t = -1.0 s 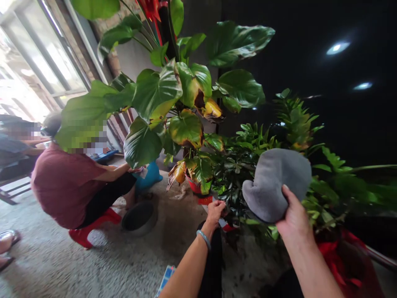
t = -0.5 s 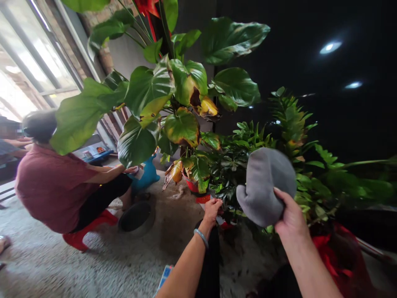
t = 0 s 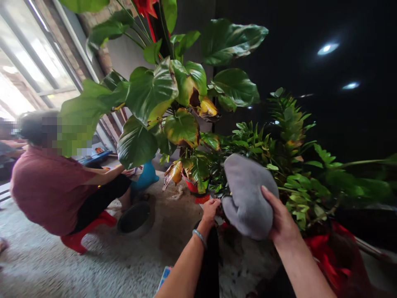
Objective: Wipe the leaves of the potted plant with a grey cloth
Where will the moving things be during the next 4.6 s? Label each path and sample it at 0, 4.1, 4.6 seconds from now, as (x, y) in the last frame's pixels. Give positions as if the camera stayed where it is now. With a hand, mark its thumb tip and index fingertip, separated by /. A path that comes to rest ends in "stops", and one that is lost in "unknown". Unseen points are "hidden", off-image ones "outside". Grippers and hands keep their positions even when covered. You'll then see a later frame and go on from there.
grey cloth: (249, 195) (239, 182) (259, 181)
right hand: (254, 189)/(251, 190) (241, 185)/(242, 185) (259, 189)/(259, 189)

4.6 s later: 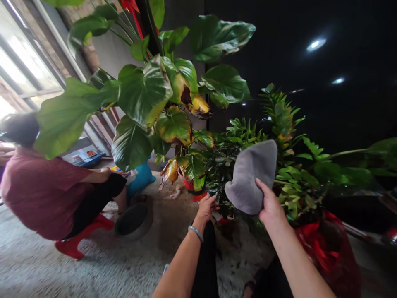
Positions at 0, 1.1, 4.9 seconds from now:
grey cloth: (252, 176) (249, 194) (248, 191)
right hand: (252, 183)/(253, 184) (256, 185)/(253, 185) (250, 192)/(252, 194)

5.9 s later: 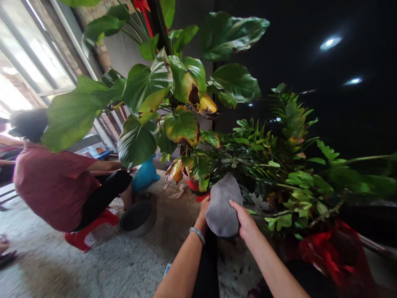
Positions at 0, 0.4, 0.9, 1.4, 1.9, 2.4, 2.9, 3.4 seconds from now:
grey cloth: (224, 206) (264, 203) (249, 223) (243, 231) (236, 236) (236, 237) (241, 236) (239, 243)
right hand: (224, 200)/(226, 204) (272, 197)/(272, 196) (257, 211)/(254, 212) (249, 217)/(249, 217) (240, 216)/(241, 215) (239, 216)/(238, 216) (244, 219)/(245, 217) (242, 220)/(242, 220)

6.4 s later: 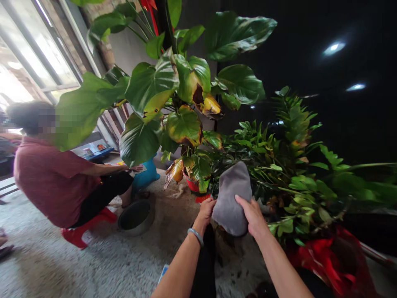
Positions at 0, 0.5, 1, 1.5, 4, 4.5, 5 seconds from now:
grey cloth: (233, 199) (241, 199) (250, 199) (248, 215) (234, 254) (235, 251) (235, 246)
right hand: (234, 195)/(234, 196) (242, 196)/(242, 197) (252, 199)/(253, 199) (251, 205)/(249, 205) (239, 232)/(241, 236) (239, 230)/(239, 232) (238, 226)/(237, 228)

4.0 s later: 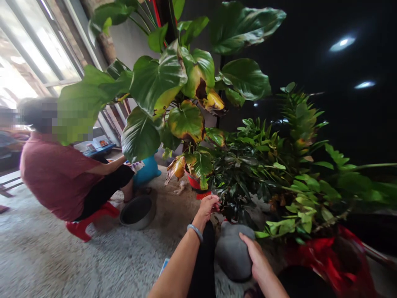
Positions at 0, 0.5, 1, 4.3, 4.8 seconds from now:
grey cloth: (234, 251) (236, 247) (235, 243) (228, 221) (235, 253)
left hand: (222, 198)/(217, 200) (222, 199)/(218, 199) (223, 198)/(219, 199) (218, 196)/(217, 197) (216, 191)/(210, 189)
right hand: (240, 229)/(242, 233) (240, 227)/(240, 229) (239, 224)/(238, 225) (235, 210)/(233, 212) (239, 240)/(240, 243)

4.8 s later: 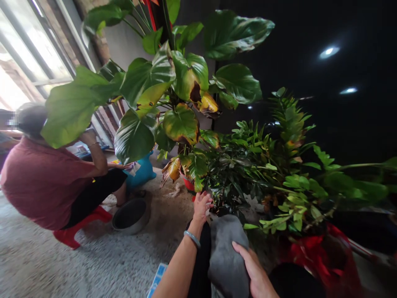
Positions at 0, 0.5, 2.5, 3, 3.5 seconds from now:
grey cloth: (228, 254) (235, 263) (220, 236) (221, 246) (262, 223)
left hand: (211, 192)/(205, 190) (220, 196)/(218, 190) (212, 195)/(212, 198) (209, 193)/(209, 193) (214, 179)/(213, 181)
right hand: (233, 241)/(234, 243) (245, 245)/(244, 244) (227, 212)/(227, 215) (225, 228)/(224, 232) (268, 209)/(268, 209)

